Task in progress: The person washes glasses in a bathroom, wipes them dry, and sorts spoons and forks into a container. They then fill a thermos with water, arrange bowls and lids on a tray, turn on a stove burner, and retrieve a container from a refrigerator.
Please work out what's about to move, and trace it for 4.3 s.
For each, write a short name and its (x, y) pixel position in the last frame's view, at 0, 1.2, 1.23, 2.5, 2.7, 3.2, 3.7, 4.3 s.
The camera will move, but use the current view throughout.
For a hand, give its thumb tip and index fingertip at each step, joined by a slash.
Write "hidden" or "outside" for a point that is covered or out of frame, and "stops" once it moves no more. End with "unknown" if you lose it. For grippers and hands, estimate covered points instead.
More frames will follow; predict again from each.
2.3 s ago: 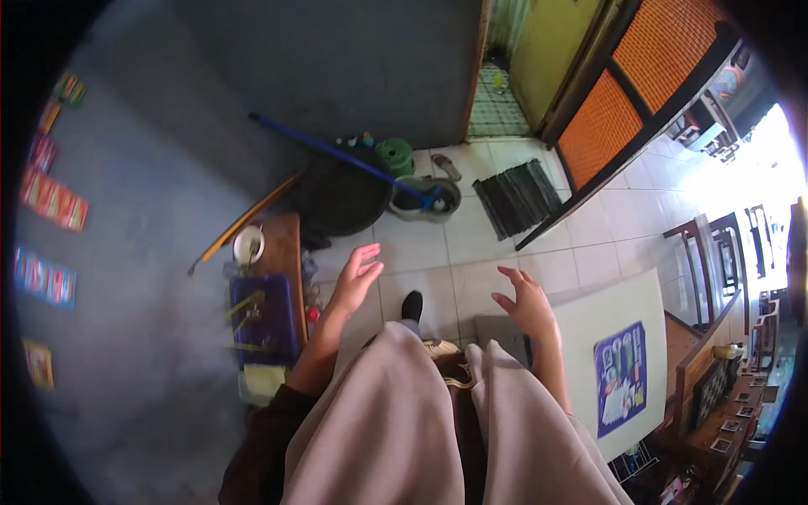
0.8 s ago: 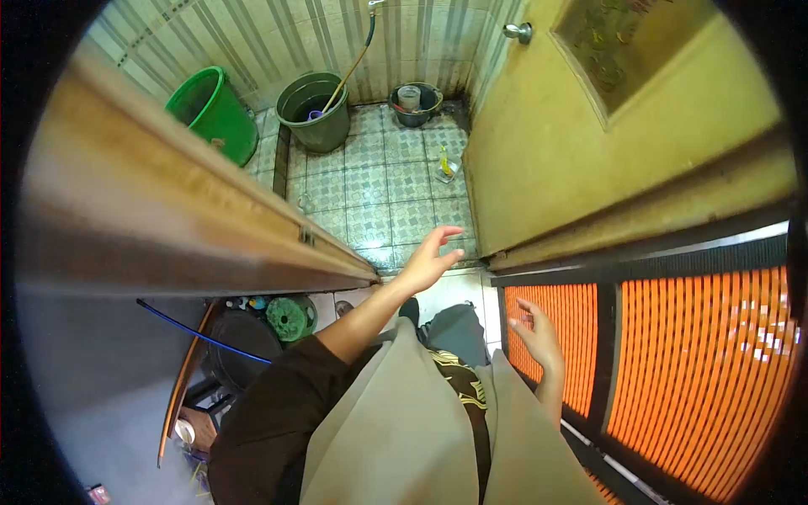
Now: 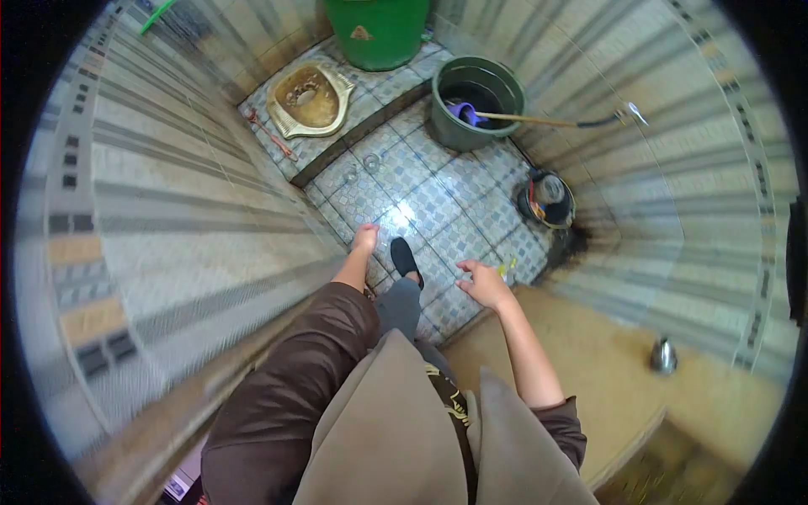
clear glass mug: (351, 177) (361, 178) (361, 177) outside outside (176, 483) (100, 317) (89, 400)
glass mug with red label: (371, 163) (394, 167) (397, 165) outside outside (160, 463) (139, 294) (82, 379)
left hand: (380, 224)/(377, 226) (360, 193)/(352, 184) (361, 194)/(353, 183) outside outside (199, 466)/(185, 451) (101, 293)/(114, 292) (92, 394)/(94, 379)
right hand: (458, 281)/(460, 265) (399, 183)/(410, 187) (402, 181)/(412, 186) (332, 499)/(306, 492) outside (181, 453)/(194, 453) (137, 257)/(141, 269) (89, 375)/(87, 369)

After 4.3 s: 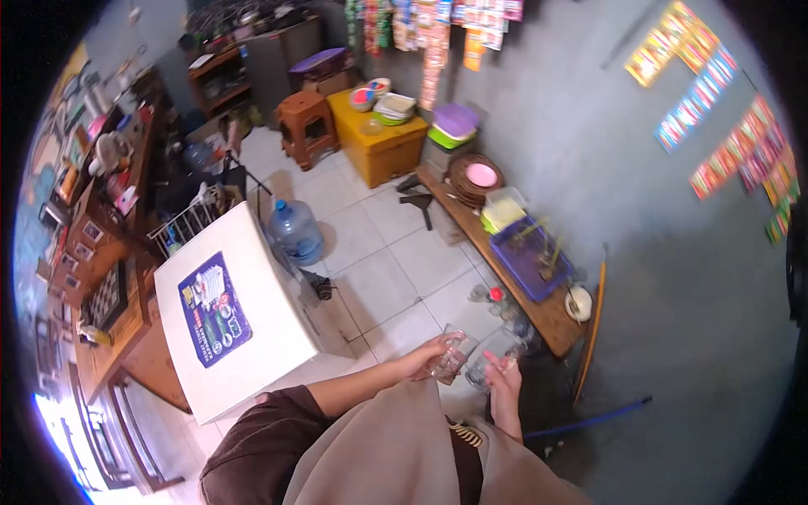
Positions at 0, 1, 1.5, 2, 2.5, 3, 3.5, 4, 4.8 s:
clear glass mug: (451, 355) (355, 136) (301, 100) (263, 101) (230, 129) (205, 118) (205, 77) (205, 75) (184, 69)
glass mug with red label: (495, 357) (359, 120) (312, 85) (268, 86) (241, 123) (214, 113) (214, 71) (216, 72) (190, 67)
pink striped cloth: hidden (232, 140) (232, 140) (232, 140) (229, 142) (227, 131) (221, 86) (215, 76) (194, 71)
left hand: (449, 345)/(464, 339) (335, 131)/(341, 137) (292, 102)/(299, 101) (279, 95)/(272, 97) (231, 128)/(232, 129) (205, 118)/(206, 118) (210, 77)/(211, 76) (209, 76)/(209, 75) (187, 70)/(187, 70)
right hand: (489, 366)/(500, 362) (351, 137)/(356, 134) (315, 87)/(314, 94) (269, 90)/(269, 92) (220, 115)/(219, 116) (215, 107)/(215, 110) (217, 72)/(214, 67) (211, 64)/(209, 60) (189, 60)/(189, 56)

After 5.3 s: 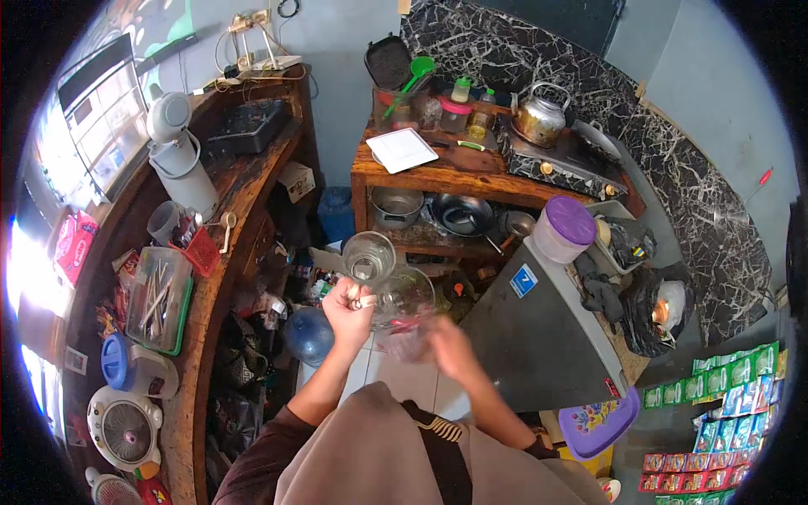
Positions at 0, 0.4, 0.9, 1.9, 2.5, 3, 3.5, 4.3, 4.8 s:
clear glass mug: (369, 260) (391, 272) (394, 278) (399, 260) (422, 274) (427, 293) (438, 304) (427, 284) (422, 298)
glass mug with red label: (404, 298) (418, 285) (421, 300) (390, 298) (393, 330) (398, 341) (420, 356) (423, 352) (425, 366)
pink striped cloth: (407, 338) (417, 330) (409, 350) (377, 359) (428, 324) (454, 296) (483, 319) (465, 309) (463, 322)
left hand: (369, 287)/(357, 302) (395, 306)/(387, 305) (397, 313)/(382, 315) (377, 279)/(379, 285) (383, 292)/(393, 295) (396, 299)/(420, 298) (412, 315)/(403, 319) (423, 320)/(411, 319) (419, 329)/(407, 328)
right hand: (431, 335)/(429, 322) (429, 351)/(414, 338) (397, 353)/(390, 348) (390, 357)/(394, 325) (433, 303)/(440, 276) (460, 281)/(446, 256) (501, 303)/(504, 285) (439, 319)/(423, 282) (439, 331)/(424, 308)

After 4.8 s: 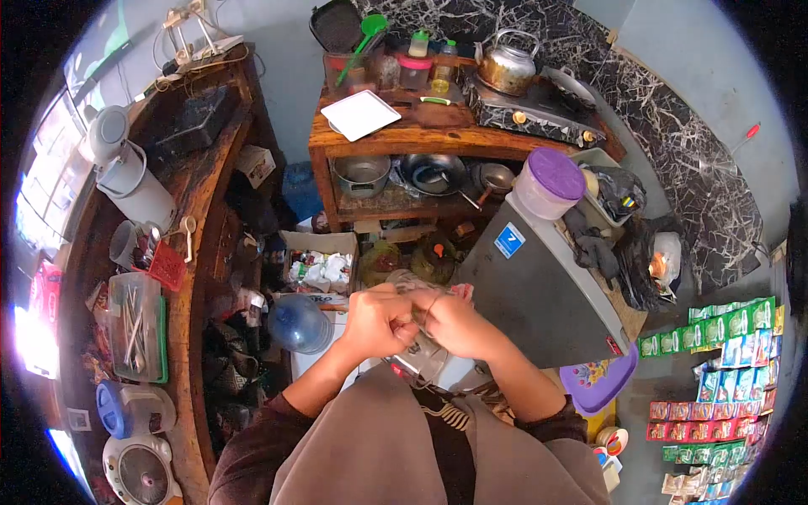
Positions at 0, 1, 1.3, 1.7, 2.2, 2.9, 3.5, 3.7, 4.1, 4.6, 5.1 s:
clear glass mug: (404, 283) (392, 256) (378, 270) (309, 250) (185, 168) (181, 159) (190, 155) stops
glass mug with red label: (419, 361) (400, 318) (419, 310) (359, 264) (217, 147) (192, 141) stops
pink striped cloth: (452, 297) (430, 335) (431, 338) (382, 303) (242, 161) (210, 151) (221, 157) (221, 190) (256, 280) (327, 429) outside
left hand: (405, 321)/(392, 323) (377, 275)/(379, 290) (371, 291)/(367, 308) (330, 283)/(316, 281) (190, 181)/(199, 186) (188, 167)/(195, 170) (199, 169)/(195, 173) (213, 197)/(217, 194) (236, 301)/(248, 306) (347, 446)/(341, 453) outside
right hand: (428, 318)/(407, 295) (445, 306)/(426, 297) (443, 315)/(421, 298) (373, 273)/(353, 272) (232, 144)/(236, 151) (200, 137)/(207, 142) (210, 151)/(212, 146) (225, 191)/(221, 188) (261, 256)/(252, 249) (299, 419)/(299, 423) outside

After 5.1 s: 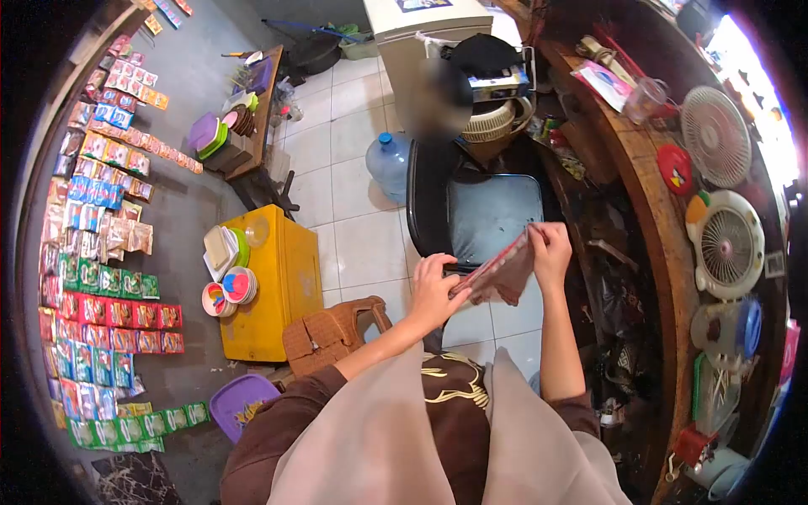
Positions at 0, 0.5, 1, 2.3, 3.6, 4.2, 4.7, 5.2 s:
pink striped cloth: (500, 271) (413, 200) (428, 188) (428, 188) hidden hidden hidden hidden
plastic-wrapped utensil: hidden hidden hidden (719, 366) (710, 485) (705, 470) (705, 454) (708, 449)
wooden chopstick: hidden hidden hidden (729, 367) (733, 378) (709, 454) (714, 446) (717, 438)
left hand: (470, 291)/(459, 283) (396, 220)/(394, 219) (417, 221)/(402, 202) (716, 357)/(720, 352) (727, 382)/(727, 376) (726, 459)/(729, 455) (720, 445)/(724, 442) (710, 366)/(713, 361)
right hand: (532, 228)/(534, 227) (407, 151)/(407, 134) (442, 211)/(448, 184) (719, 385)/(721, 382) (714, 478)/(712, 480) (703, 468)/(703, 470) (702, 453)/(702, 455) (721, 403)/(724, 401)

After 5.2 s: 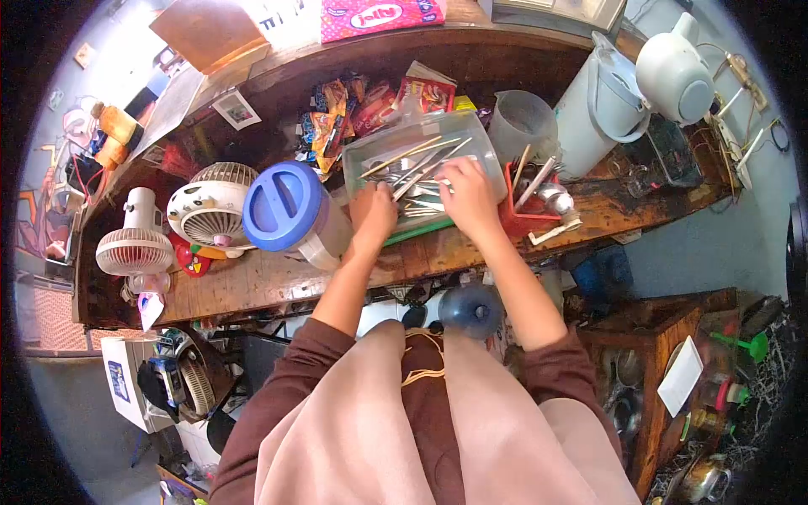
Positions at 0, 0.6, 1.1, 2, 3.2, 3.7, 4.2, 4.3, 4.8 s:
metal spoon: (419, 174) (407, 186) (535, 114) (536, 191) hidden hidden hidden hidden hidden
steel utensil: hidden (386, 183) (391, 120) (518, 164) (520, 159) (520, 159) (520, 159) (520, 159) hidden
metal fork: hidden hidden hidden hidden (421, 182) (426, 173) (599, 175) (608, 185) (554, 199)
slim metal utensil: hidden hidden hidden hidden (393, 189) (398, 189) (432, 156) (469, 123) hidden
left hand: (393, 202)/(387, 195) (386, 198)/(384, 196) (392, 128)/(389, 121) (515, 166)/(520, 145) (372, 181)/(374, 178) (385, 187)/(378, 186) (425, 109)/(423, 105) (489, 117)/(480, 101) (557, 188)/(550, 176)
right hand: (444, 185)/(441, 180) (412, 163)/(414, 162) (516, 157)/(531, 137) (528, 201)/(536, 189) (444, 185)/(446, 188) (452, 174)/(453, 171) (570, 178)/(568, 170) (585, 182)/(584, 177) (541, 207)/(546, 198)

